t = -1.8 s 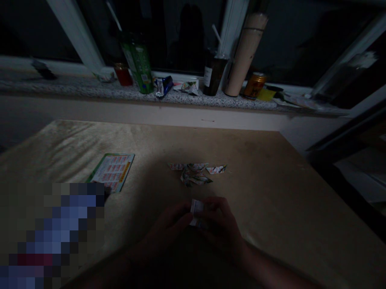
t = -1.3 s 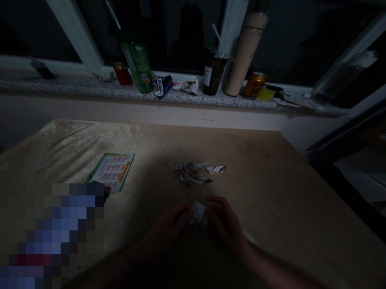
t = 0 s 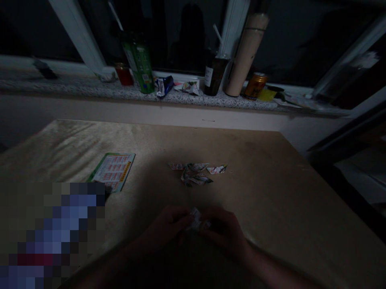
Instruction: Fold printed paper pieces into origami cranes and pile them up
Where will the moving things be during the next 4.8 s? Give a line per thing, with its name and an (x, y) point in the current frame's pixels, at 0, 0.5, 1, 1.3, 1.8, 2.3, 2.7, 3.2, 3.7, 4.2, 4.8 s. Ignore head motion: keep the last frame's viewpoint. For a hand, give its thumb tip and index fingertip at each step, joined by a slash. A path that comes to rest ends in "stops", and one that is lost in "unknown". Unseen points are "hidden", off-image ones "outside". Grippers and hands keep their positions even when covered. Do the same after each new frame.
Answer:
folded printed paper: (196, 220) (198, 220) (199, 215) (199, 215) (199, 212) (199, 212) (198, 212) (200, 218) stops
left hand: (196, 217)/(195, 227) (194, 216)/(198, 224) (195, 223)/(193, 220) (193, 218)/(191, 221) (195, 213)/(197, 204) (194, 213)/(192, 228) (195, 215)/(191, 231) (197, 221)/(192, 238) stops
right hand: (199, 233)/(200, 223) (204, 220)/(211, 233) (204, 217)/(205, 221) (201, 226)/(198, 215) (202, 216)/(200, 204) (201, 215)/(199, 211) (202, 214)/(200, 214) (201, 217)/(200, 220) (204, 211)/(208, 224) (205, 209)/(208, 221) (204, 209)/(210, 221)

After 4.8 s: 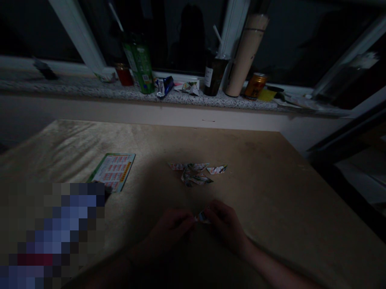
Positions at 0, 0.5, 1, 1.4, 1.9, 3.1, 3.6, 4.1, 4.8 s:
folded printed paper: (202, 218) (202, 219) (202, 223) (202, 222) (201, 214) (194, 212) (198, 210) (201, 210) (204, 214)
left hand: (196, 218)/(193, 236) (195, 219)/(193, 236) (198, 224)/(192, 245) (199, 222)/(194, 240) (199, 219)/(197, 233) (197, 216)/(193, 231) (194, 210)/(194, 230) (194, 209)/(197, 221) (198, 218)/(196, 234)
right hand: (204, 209)/(210, 221) (205, 209)/(209, 221) (202, 214)/(203, 225) (201, 214)/(202, 223) (203, 217)/(201, 231) (205, 218)/(201, 230) (203, 218)/(205, 229) (204, 215)/(202, 230) (202, 216)/(202, 231)

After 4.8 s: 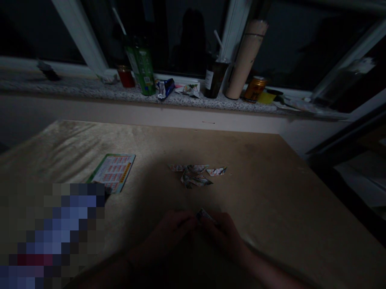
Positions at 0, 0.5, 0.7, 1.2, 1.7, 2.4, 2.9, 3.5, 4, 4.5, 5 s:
folded printed paper: (204, 216) (202, 224) (204, 217) (206, 217) (205, 215) (199, 219) (200, 215) (200, 217) (197, 212) (196, 213) (194, 211)
left hand: (197, 220)/(196, 236) (199, 222)/(195, 240) (197, 217)/(192, 237) (196, 219)/(194, 234) (195, 217)/(193, 235) (197, 226)/(201, 210) (199, 228)/(202, 208) (197, 229)/(201, 211) (197, 218)/(200, 205) (194, 214)/(200, 221) (191, 216)/(196, 216)
right hand: (201, 218)/(201, 233) (202, 217)/(204, 231) (201, 219)/(203, 226) (200, 223)/(202, 236) (203, 219)/(209, 237) (204, 216)/(206, 233) (203, 223)/(203, 213) (204, 226)/(200, 215) (207, 223)/(201, 212) (205, 224)/(198, 213) (202, 227)/(196, 215)

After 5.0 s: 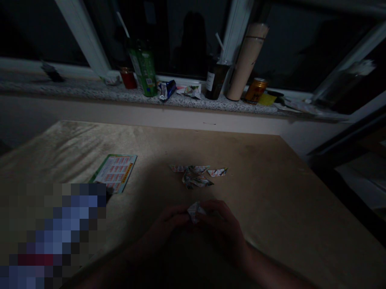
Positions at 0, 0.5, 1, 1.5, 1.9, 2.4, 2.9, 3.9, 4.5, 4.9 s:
folded printed paper: (195, 212) (195, 212) (196, 225) (198, 230) (201, 231) (201, 230) (200, 218) stops
left hand: (193, 216)/(197, 217) (200, 226)/(199, 224) (203, 236)/(200, 243) (203, 238)/(200, 246) (202, 242)/(206, 248) (203, 237)/(205, 244) (202, 225)/(200, 235) (195, 219)/(196, 222) (196, 217)/(198, 219) (194, 214)/(198, 214)
right hand: (203, 228)/(197, 215) (204, 226)/(197, 217) (201, 222)/(203, 231) (199, 224)/(202, 241) (197, 228)/(201, 241) (197, 228)/(200, 243) (200, 219)/(201, 238) (197, 231)/(210, 240) (202, 219)/(204, 232) (201, 218)/(202, 225)

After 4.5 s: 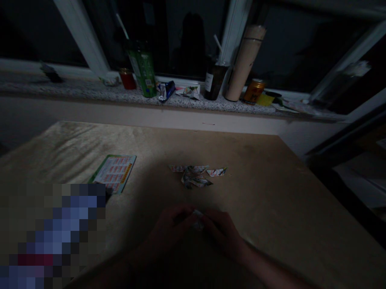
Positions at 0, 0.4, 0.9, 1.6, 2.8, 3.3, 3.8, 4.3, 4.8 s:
folded printed paper: (198, 219) (199, 218) (199, 220) (197, 220) (203, 219) (195, 218) (192, 213) (197, 217) (200, 220)
left hand: (195, 217)/(197, 218) (193, 214)/(197, 214) (195, 219)/(198, 221) (194, 218)/(197, 221) (191, 216)/(199, 218) (200, 227)/(191, 215) (194, 216)/(184, 212) (195, 215)/(190, 200) (197, 219)/(197, 233)
right hand: (201, 218)/(203, 231) (200, 218)/(201, 225) (196, 226)/(197, 231) (198, 222)/(199, 234) (210, 210)/(206, 215) (209, 216)/(205, 215) (212, 215)/(207, 215) (199, 222)/(199, 228) (201, 222)/(197, 232)

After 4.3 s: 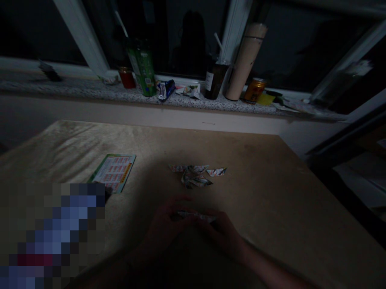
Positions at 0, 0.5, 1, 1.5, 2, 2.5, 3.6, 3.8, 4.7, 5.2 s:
folded printed paper: (197, 217) (200, 220) (201, 223) (200, 223) (203, 227) (201, 225) (197, 206) (198, 206) (198, 212) (198, 209)
left hand: (195, 215)/(190, 200) (197, 219)/(197, 233) (195, 218)/(191, 239) (194, 215)/(191, 238) (194, 217)/(190, 244) (201, 224)/(193, 242) (182, 200)/(193, 217) (181, 200)/(191, 213) (187, 202)/(195, 201) (188, 203)/(194, 204)
right hand: (199, 221)/(199, 228) (201, 222)/(197, 232) (198, 228)/(198, 239) (198, 227)/(202, 243) (200, 224)/(200, 236) (203, 220)/(199, 234) (214, 202)/(207, 207) (217, 202)/(205, 204) (210, 206)/(202, 201) (208, 206)/(203, 200)

